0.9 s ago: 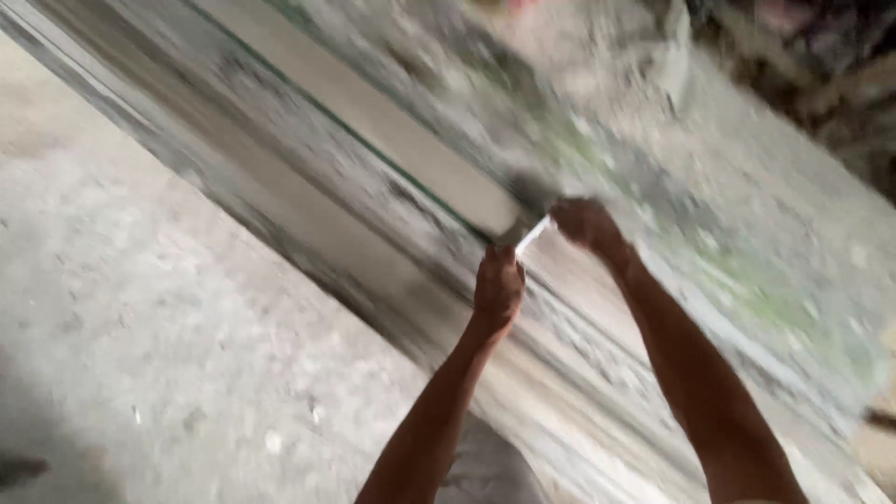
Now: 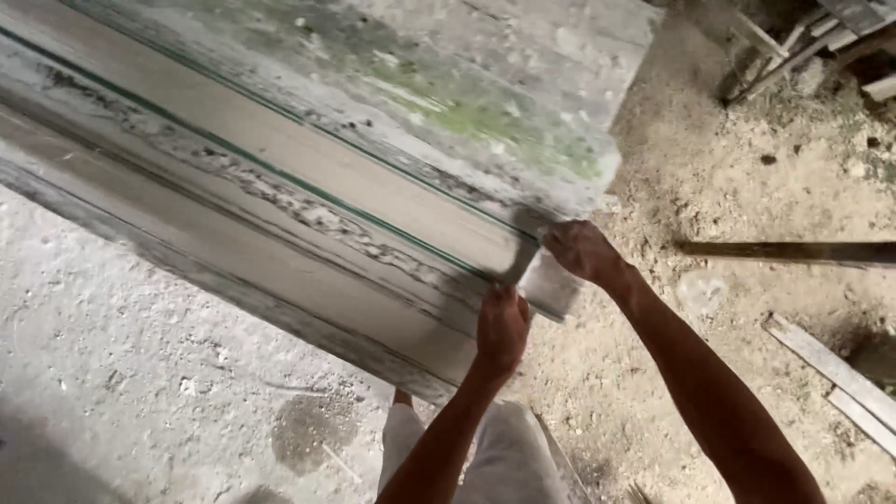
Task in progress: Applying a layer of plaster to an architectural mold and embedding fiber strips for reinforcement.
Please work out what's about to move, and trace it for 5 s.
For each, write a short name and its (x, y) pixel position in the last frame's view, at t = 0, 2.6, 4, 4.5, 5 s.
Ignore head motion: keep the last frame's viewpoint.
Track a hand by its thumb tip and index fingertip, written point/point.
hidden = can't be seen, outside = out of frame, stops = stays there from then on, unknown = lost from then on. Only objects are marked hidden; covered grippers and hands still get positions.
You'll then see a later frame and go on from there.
gray flat scraper: (543, 279) outside hidden hidden hidden
left hand: (517, 293)/(517, 284) outside outside unknown

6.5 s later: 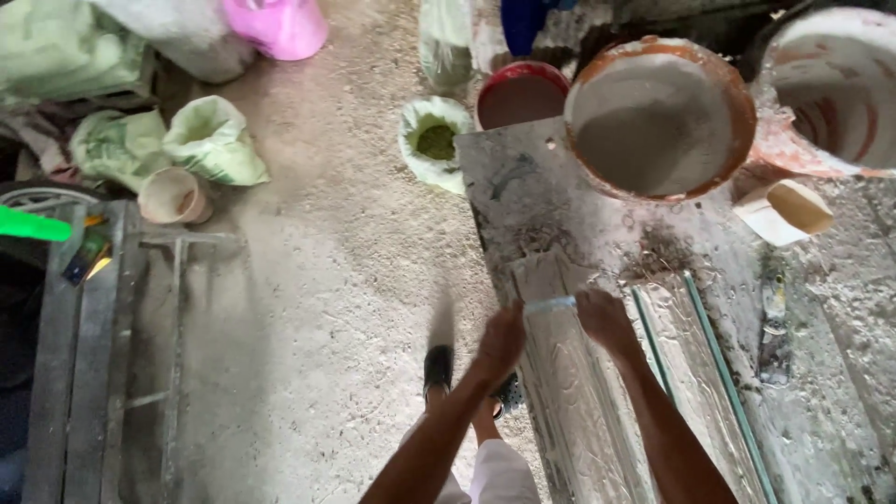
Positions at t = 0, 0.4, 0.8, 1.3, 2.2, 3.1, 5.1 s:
blue profile scraper: (549, 305) (576, 387) (616, 499) outside outside outside outside
left hand: (519, 326)/(523, 309) (534, 406)/(547, 393) (575, 501)/(578, 482) outside outside outside outside
right hand: (576, 295)/(580, 309) (611, 378)/(610, 386) (646, 485)/(653, 503) outside outside outside outside

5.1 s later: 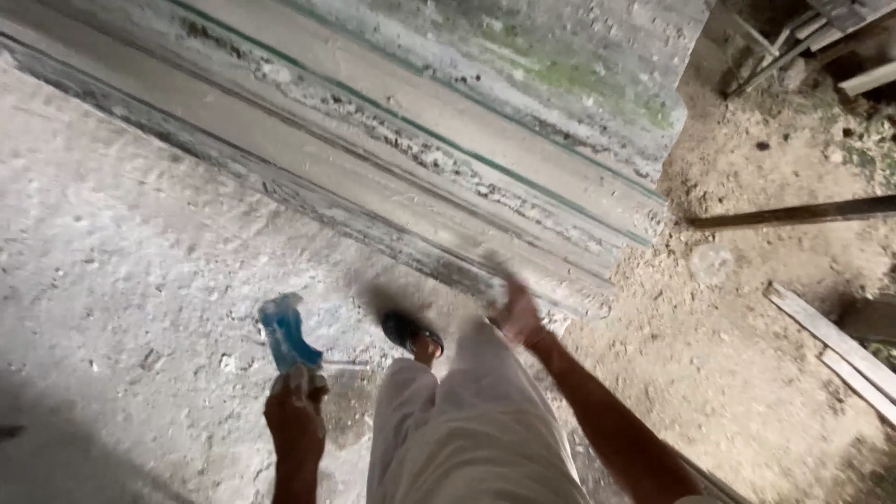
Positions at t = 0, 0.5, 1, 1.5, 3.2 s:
blue profile scraper: (287, 335) (303, 304) (398, 283) (346, 263) outside
left hand: (300, 369)/(314, 370) (311, 339)/(321, 338) (405, 329)/(408, 313) (344, 301)/(347, 320) outside
right hand: (485, 292)/(491, 259) (497, 269)/(488, 235) (717, 334)/(726, 317) (377, 264)/(376, 248) outside

